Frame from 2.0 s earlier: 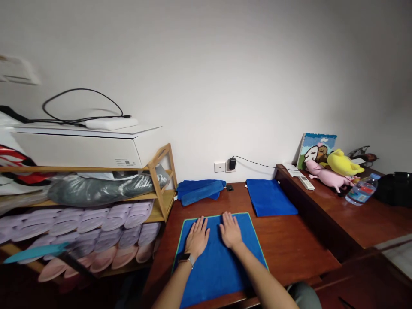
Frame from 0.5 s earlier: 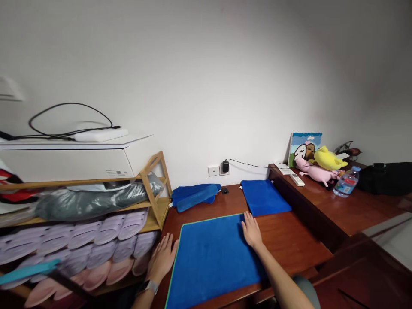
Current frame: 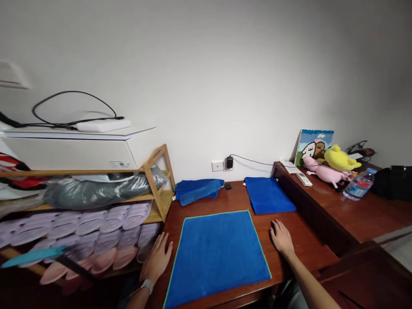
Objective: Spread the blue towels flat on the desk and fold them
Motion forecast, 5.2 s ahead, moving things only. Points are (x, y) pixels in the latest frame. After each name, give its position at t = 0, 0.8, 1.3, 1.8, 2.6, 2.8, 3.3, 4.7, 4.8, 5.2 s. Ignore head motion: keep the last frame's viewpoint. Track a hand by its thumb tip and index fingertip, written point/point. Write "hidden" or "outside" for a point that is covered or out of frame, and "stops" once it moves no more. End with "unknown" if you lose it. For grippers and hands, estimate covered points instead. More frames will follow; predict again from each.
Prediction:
left hand: (170, 243)/(168, 233) (211, 227)/(213, 218) (204, 230)/(199, 218) (208, 239)/(209, 227) (199, 255)/(200, 241) (211, 269)/(216, 252) (189, 281)/(186, 261) (211, 234)/(213, 223) (208, 232)/(210, 222) (203, 234)/(202, 223)
right hand: (272, 228)/(272, 222) (214, 226)/(213, 215) (238, 219)/(240, 210) (219, 233)/(218, 220) (240, 241)/(241, 229) (214, 263)/(212, 246) (253, 255)/(255, 240) (216, 232)/(217, 221) (215, 232)/(217, 221) (242, 223)/(245, 215)

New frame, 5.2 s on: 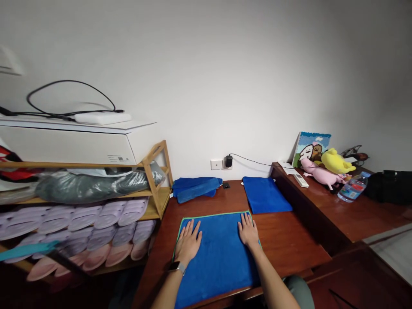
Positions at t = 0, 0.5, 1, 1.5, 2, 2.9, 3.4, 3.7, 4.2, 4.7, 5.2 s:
left hand: (200, 231)/(200, 220) (205, 264)/(208, 248) (205, 272)/(202, 254) (206, 231)/(208, 226) (195, 231)/(189, 221) (212, 233)/(216, 225) (198, 232)/(195, 223) (213, 249)/(217, 240) (195, 262)/(189, 246) (209, 270)/(209, 252) (189, 225)/(185, 223)
right hand: (239, 221)/(242, 213) (218, 255)/(216, 241) (241, 249)/(243, 236) (218, 227)/(217, 217) (240, 221)/(244, 213) (217, 230)/(214, 221) (241, 223)/(243, 216) (217, 244)/(214, 242) (247, 247)/(249, 234) (224, 262)/(221, 246) (255, 221)/(252, 219)

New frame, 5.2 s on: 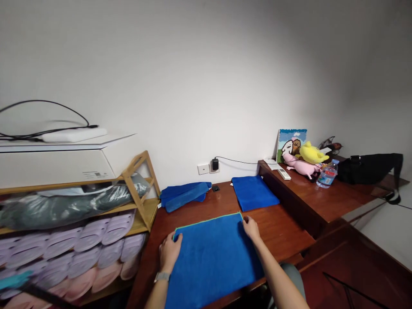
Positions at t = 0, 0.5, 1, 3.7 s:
square blue towel with green trim: (214, 256) (210, 258) (221, 246) (250, 195)
left hand: (179, 235)/(175, 233) (181, 232)/(178, 232) (189, 221)/(186, 225) (188, 240)/(190, 237)
right hand: (244, 220)/(243, 219) (234, 216)/(236, 218) (250, 206)/(251, 207) (258, 208)/(252, 198)

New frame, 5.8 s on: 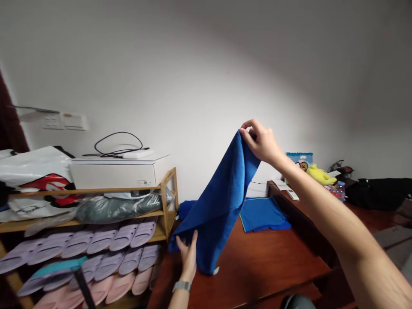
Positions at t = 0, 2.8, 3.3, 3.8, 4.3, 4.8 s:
long blue towel: (219, 206) (219, 273) (226, 270) stops
right hand: (237, 129)/(239, 131) (280, 247)/(277, 241) (274, 237)/(274, 231) (256, 241)/(254, 233) (265, 239)/(264, 230) (273, 235)/(273, 229)

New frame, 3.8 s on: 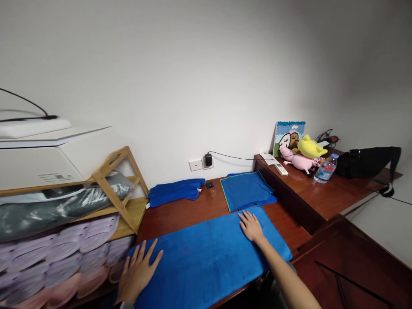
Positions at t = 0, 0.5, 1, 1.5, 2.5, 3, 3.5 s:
left hand: (157, 256)/(153, 242) (153, 261)/(149, 247) (158, 246)/(150, 236) (198, 236)/(197, 225) (194, 269)/(196, 252) unknown
right hand: (240, 222)/(238, 214) (249, 219)/(249, 210) (257, 214)/(257, 206) (209, 232)/(208, 220) (196, 269)/(195, 252) (271, 231)/(271, 221) (245, 233)/(240, 223)

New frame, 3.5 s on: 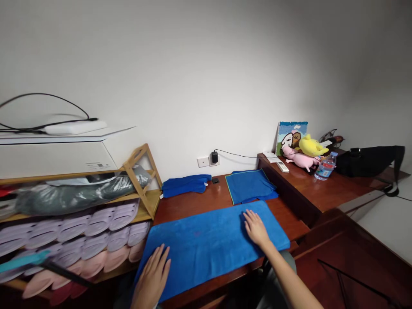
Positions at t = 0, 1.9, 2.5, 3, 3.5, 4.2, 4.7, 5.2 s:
left hand: (168, 264)/(170, 247) (160, 270)/(162, 252) (182, 233)/(181, 222) (174, 232)/(173, 223) (182, 234)/(177, 225) (169, 264)/(171, 250) (193, 249)/(195, 242) unknown
right hand: (246, 222)/(243, 214) (267, 217)/(267, 210) (236, 214)/(235, 207) (252, 210)/(253, 203) (248, 213)/(248, 205) (243, 234)/(242, 224) (271, 211)/(268, 208) (264, 199)/(265, 201)

